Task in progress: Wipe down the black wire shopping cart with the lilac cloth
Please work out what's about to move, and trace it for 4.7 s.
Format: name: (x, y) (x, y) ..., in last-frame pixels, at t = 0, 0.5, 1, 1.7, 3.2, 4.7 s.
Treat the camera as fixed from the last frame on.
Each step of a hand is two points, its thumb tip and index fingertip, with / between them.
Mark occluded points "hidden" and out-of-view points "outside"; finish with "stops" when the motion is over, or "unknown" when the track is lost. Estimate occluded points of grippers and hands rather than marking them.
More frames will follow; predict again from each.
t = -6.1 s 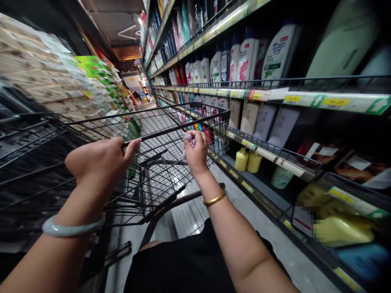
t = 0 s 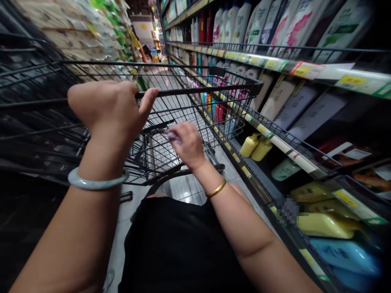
lilac cloth: (173, 136) (177, 133) (160, 139) (200, 125) (223, 133) (194, 130)
left hand: (157, 91)/(138, 102) (156, 93)/(135, 104) (154, 93)/(136, 105) (143, 85)/(141, 102) (141, 84)/(141, 104) (156, 93)/(135, 102)
right hand: (174, 136)/(168, 132) (172, 130)/(172, 129) (153, 139)/(150, 136) (204, 116)/(203, 114) (232, 119)/(236, 120) (196, 126)/(195, 121)

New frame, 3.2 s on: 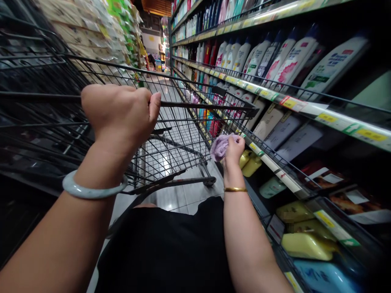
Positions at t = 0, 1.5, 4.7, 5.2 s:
lilac cloth: (221, 146) (196, 141) (139, 180) (134, 176)
left hand: (160, 94)/(152, 110) (170, 103)/(145, 108) unknown
right hand: (231, 135)/(234, 136) (199, 137)/(198, 132) (135, 186)/(133, 189) (129, 179)/(123, 180)

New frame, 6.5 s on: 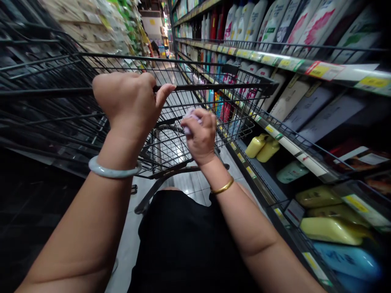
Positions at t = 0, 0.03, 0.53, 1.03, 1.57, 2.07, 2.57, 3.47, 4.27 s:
lilac cloth: (190, 120) (197, 115) (214, 113) (225, 114) (233, 112) (218, 112) (221, 114) (214, 111) (170, 124)
black wire shopping cart: (165, 122) (165, 123) (169, 120) (172, 121) (172, 119) (173, 119) (174, 119) (172, 121) (172, 105)
right hand: (191, 125)/(182, 122) (197, 122)/(188, 119) (210, 112)/(202, 103) (228, 111)/(224, 103) (236, 114)/(233, 104) (221, 111)/(214, 106) (220, 114)/(218, 109) (211, 112)/(206, 107) (175, 120)/(168, 115)

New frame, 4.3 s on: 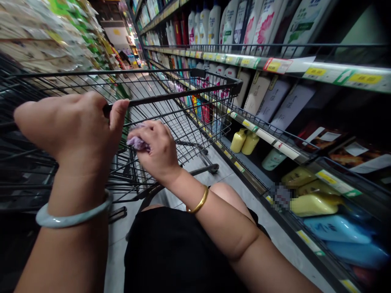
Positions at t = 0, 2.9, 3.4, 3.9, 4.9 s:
lilac cloth: (137, 142) (164, 128) (169, 124) (180, 116) (198, 118)
black wire shopping cart: (136, 122) hidden (139, 136) (137, 137) (139, 134)
right hand: (144, 136)/(133, 134) (164, 126)/(154, 125) (169, 125)/(159, 121) (182, 118)/(174, 114) (198, 118)/(195, 111)

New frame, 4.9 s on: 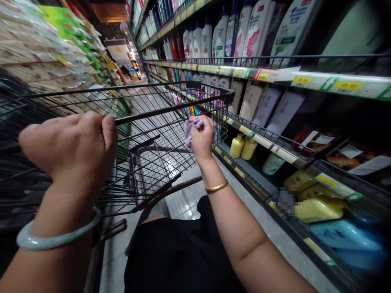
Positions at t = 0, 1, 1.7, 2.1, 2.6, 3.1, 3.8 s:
lilac cloth: (194, 128) (207, 126) (207, 112) (216, 108) (200, 125) (194, 132) (181, 129)
black wire shopping cart: (136, 148) (151, 143) (155, 145) (155, 145) (155, 146) (152, 147) (152, 145)
left hand: (108, 120)/(104, 136) (191, 104)/(168, 116) (192, 104)/(167, 112) stops
right hand: (194, 128)/(190, 122) (211, 118)/(210, 113) (211, 109)/(211, 103) (220, 108)/(220, 103) (204, 120)/(204, 115) (195, 129)/(196, 124) (182, 127)/(184, 121)

